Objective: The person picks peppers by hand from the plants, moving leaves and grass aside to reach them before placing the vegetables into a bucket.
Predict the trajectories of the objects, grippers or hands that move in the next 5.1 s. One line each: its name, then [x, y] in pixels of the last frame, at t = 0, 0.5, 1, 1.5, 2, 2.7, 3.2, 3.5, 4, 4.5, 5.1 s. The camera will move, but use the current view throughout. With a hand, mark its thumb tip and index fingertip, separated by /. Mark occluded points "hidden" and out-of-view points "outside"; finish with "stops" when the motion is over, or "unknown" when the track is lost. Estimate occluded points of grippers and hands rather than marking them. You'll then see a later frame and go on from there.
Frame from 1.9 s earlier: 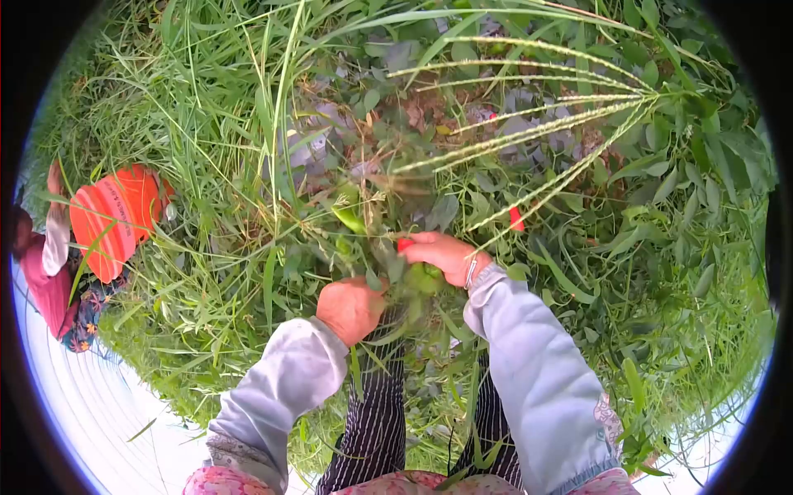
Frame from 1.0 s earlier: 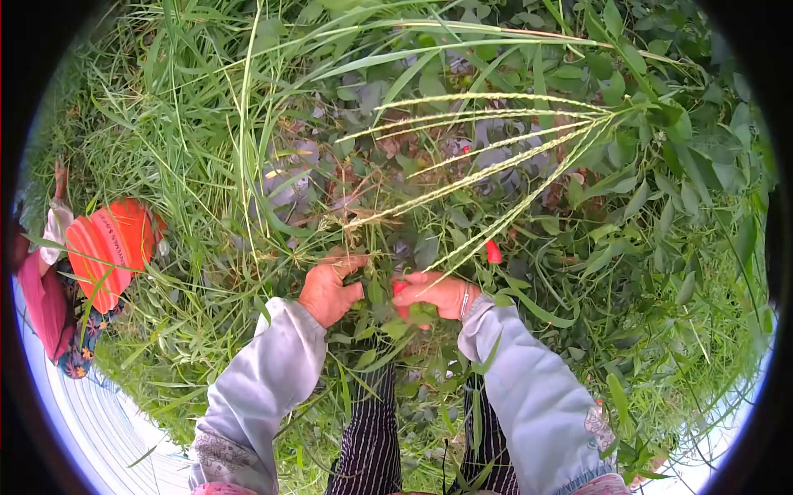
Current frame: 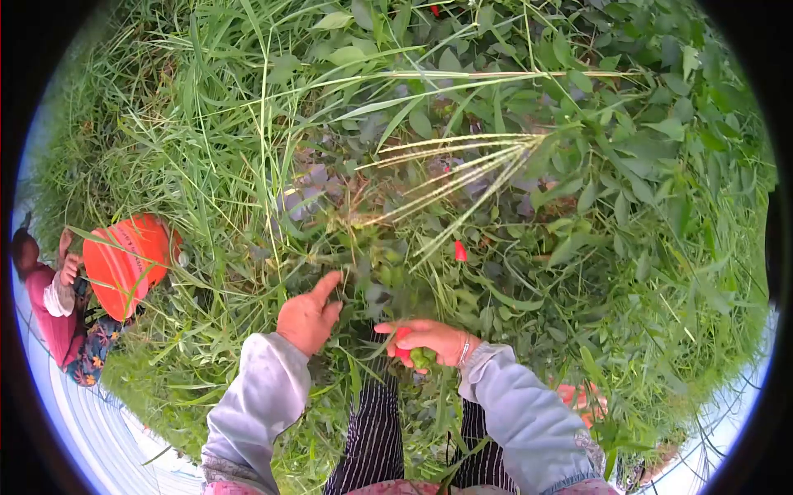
handful of red and green peppers: [414, 350] [463, 444] [586, 446] [591, 460] hidden hidden hidden hidden hidden hidden hidden
grass stalk with fanned seed head: [465, 167] [465, 167] [465, 167] [465, 167] [465, 167] [465, 167] [465, 167] [465, 167] [465, 167] [440, 145] [433, 378]
left hand: [339, 301]/[338, 274] [461, 449]/[473, 421] [597, 485]/[630, 459] outside/[610, 486] [569, 471]/[577, 458] [592, 452]/[598, 441] [637, 416]/[650, 403] [653, 354]/[680, 329] [504, 423]/[507, 408] [482, 274]/[478, 262] [506, 227]/[501, 219]
right hand: [401, 342]/[381, 332] [469, 436]/[441, 406] [582, 459]/[571, 444] [592, 467]/[590, 452] [570, 433]/[567, 429] [638, 426]/[637, 418] [635, 428]/[632, 422] [674, 413]/[671, 404] [618, 396]/[620, 382] [503, 165]/[483, 140] [526, 64]/[517, 55]

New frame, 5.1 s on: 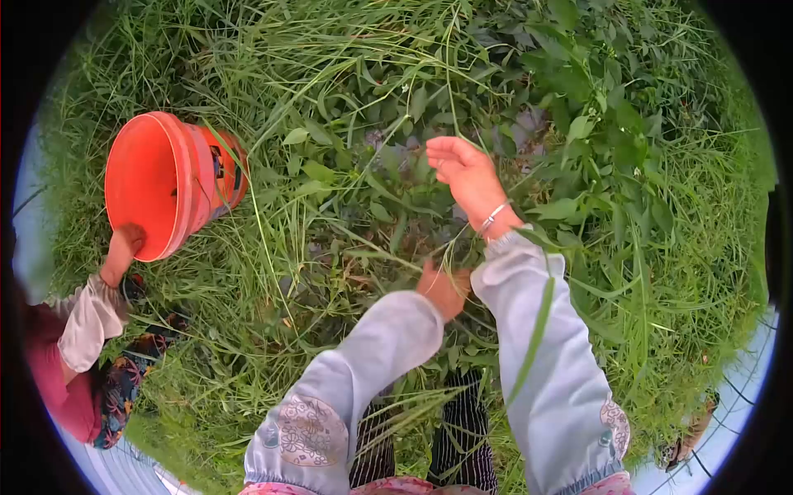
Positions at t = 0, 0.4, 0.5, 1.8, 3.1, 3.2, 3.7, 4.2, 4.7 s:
handful of green peppers: hidden hidden hidden hidden [309, 355] [315, 370] [334, 391] [260, 374] [297, 381]
pepper plant with small dark leaves: hidden [399, 290] [399, 290] [359, 322] [347, 349] [349, 356] [330, 358] [325, 362] [329, 355]
grass stalk with fanned seed head: [415, 406] hidden hidden [417, 260] stops
left hand: [460, 284]/[457, 276] [479, 346]/[480, 331] [474, 341]/[474, 325] [358, 353]/[374, 344] [319, 359]/[322, 351] [326, 375]/[331, 366] [343, 395]/[346, 380] [277, 379]/[279, 368] [312, 386]/[305, 385]
right hand: [439, 163]/[432, 155] [463, 248]/[465, 241] [429, 227]/[435, 218] [387, 339]/[379, 334] [391, 364]/[369, 346] [389, 367]/[366, 343] [362, 383]/[347, 372] [357, 376]/[350, 374] [361, 375]/[351, 376]

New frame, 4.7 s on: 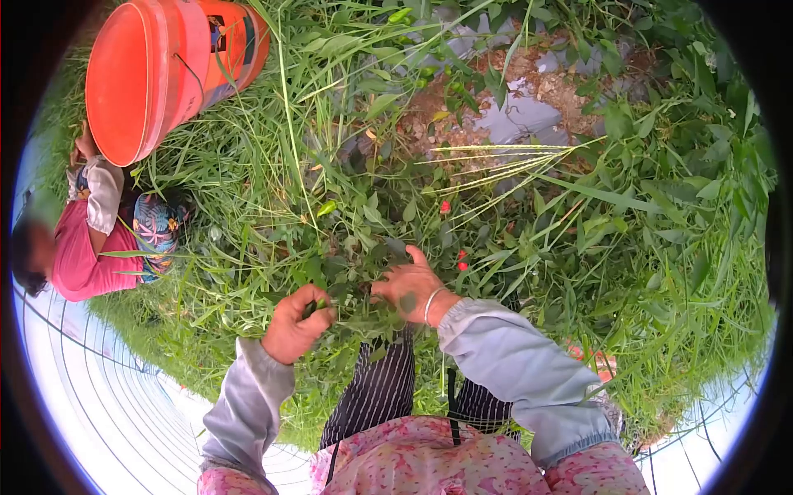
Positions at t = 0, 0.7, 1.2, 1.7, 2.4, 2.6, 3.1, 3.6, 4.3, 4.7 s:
handful of green peppers: [315, 307] [285, 294] [285, 326] hidden hidden hidden hidden [438, 273] [405, 182] [397, 162]
pepper plant with small dark leaves: [353, 266] [346, 262] [342, 266] [360, 267] [355, 268] [357, 262] [341, 242] [305, 178] hidden hidden
grass stalk with fanned seed head: [511, 163] [511, 163] [511, 163] [511, 163] [511, 163] [511, 163] [511, 163] [511, 163] [486, 124] [488, 178]
left hand: [334, 315]/[326, 312] [313, 295]/[308, 295] [328, 334]/[323, 333] [327, 203]/[324, 188] [332, 211]/[328, 195] [338, 209]/[335, 194] [326, 297]/[328, 286] [446, 216]/[448, 216] [436, 129]/[411, 110] [390, 137]/[380, 136]
right hand: [392, 297]/[380, 296] [376, 298]/[364, 281] [380, 293]/[369, 287] [384, 299]/[377, 292] [379, 302]/[373, 287] [372, 295]/[366, 269] [362, 272]/[363, 260] [386, 266]/[380, 242] [475, 125]/[469, 121] [470, 117]/[467, 115]

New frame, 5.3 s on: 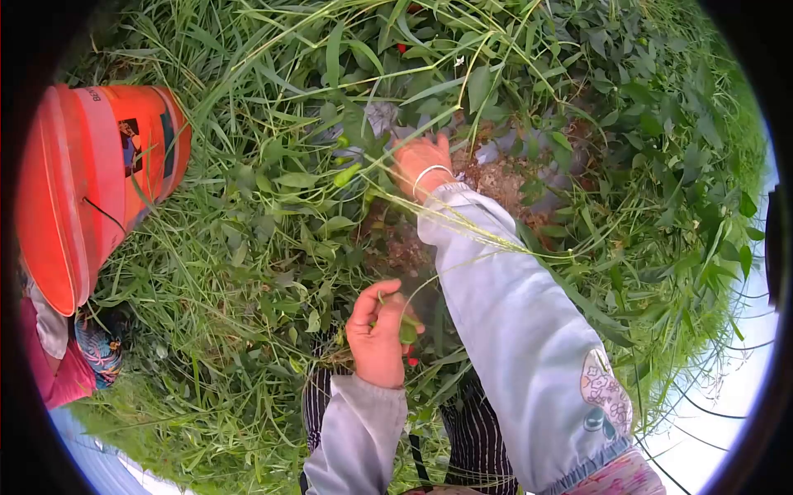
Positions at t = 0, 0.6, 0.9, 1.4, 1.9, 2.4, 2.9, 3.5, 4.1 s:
handful of green peppers: [404, 329] [437, 293] [455, 272] hidden hidden hidden [436, 306] [469, 318] [410, 343]
leafy pepper branch with green peppers: [353, 188] [497, 205] [607, 192] [520, 278] [513, 291] [461, 268] [483, 193] [485, 172] [384, 236]
grass stalk with fanned seed head: [483, 235] [550, 386] stops
left hand: [395, 296]/[395, 290] [459, 272]/[458, 270] [476, 266]/[481, 244] [488, 285]/[486, 262] [474, 283]/[486, 250] [454, 321]/[451, 292] [421, 260]/[439, 265] [457, 292]/[464, 281] [381, 331]/[389, 307]
right hand: [401, 164]/[400, 150] [534, 166]/[534, 151] [560, 193]/[542, 170] [518, 218]/[498, 202] [510, 249]/[503, 217] [490, 227]/[482, 209] [556, 240]/[549, 210] [537, 249]/[526, 234] [427, 314]/[427, 291]

